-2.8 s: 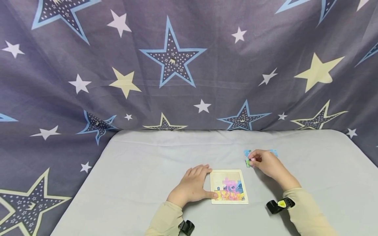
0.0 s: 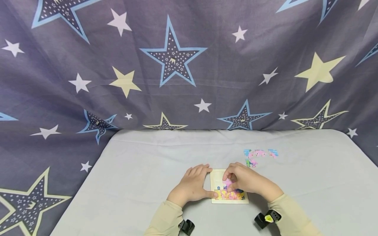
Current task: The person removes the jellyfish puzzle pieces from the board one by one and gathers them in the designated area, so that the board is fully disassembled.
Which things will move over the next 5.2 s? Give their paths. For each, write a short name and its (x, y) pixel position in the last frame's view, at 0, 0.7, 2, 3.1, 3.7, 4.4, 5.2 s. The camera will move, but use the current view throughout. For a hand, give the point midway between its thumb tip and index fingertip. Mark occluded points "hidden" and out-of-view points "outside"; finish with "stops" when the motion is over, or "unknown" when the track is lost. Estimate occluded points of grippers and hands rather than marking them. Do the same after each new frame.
pink and purple puzzle piece: (228, 184) (228, 184) (231, 178) (256, 157) (262, 161) (261, 161) hidden
right hand: (222, 186) (222, 185) (224, 179) (253, 156) (258, 156) (256, 157) (237, 164)

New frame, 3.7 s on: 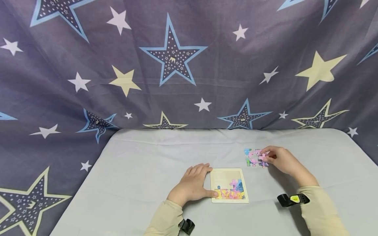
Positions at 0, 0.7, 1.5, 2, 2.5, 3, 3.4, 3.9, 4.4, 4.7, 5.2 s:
right hand: (258, 156) (256, 157) (237, 164) (232, 177) (230, 184) stops

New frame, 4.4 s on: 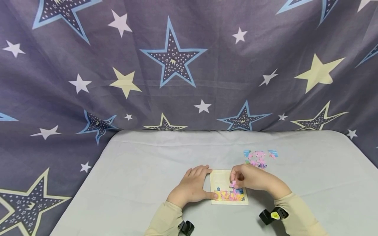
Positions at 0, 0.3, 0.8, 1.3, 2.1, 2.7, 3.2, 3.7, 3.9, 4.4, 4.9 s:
blue and pink puzzle piece: (236, 186) (236, 186) (236, 185) (239, 172) (258, 160) (271, 156) (275, 158) (274, 162) stops
right hand: (229, 184) (229, 186) (229, 184) (232, 174) (250, 160) (264, 154) (270, 156) (268, 160) stops

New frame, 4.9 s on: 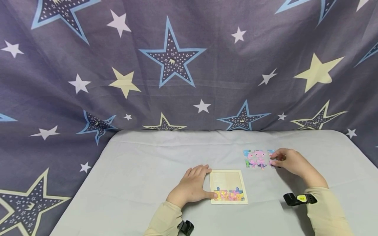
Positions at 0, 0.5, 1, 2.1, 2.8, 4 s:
right hand: (267, 159) (248, 162) (231, 168) (215, 193) stops

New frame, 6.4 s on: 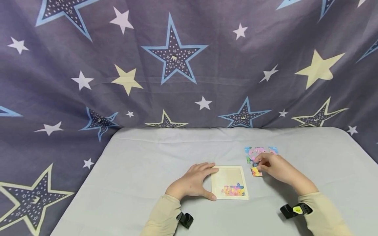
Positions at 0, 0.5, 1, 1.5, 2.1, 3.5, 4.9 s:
orange and pink puzzle piece: (230, 191) (230, 191) (230, 191) (230, 191) (230, 191) (230, 190) (239, 181)
right hand: (251, 166) (250, 166) (249, 166) (237, 172) (228, 186) (228, 190) (237, 180)

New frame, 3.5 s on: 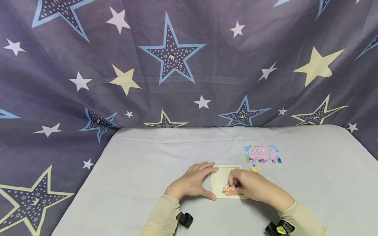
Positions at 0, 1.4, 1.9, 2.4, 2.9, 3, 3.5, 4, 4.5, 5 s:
orange and pink puzzle piece: (230, 189) (238, 180) (254, 171) (266, 168) (267, 170) (267, 171) (267, 170) hidden hidden hidden
right hand: (228, 189) (236, 179) (251, 170) (263, 165) (265, 167) (265, 167) (264, 166) (254, 166) (238, 177) (234, 184)

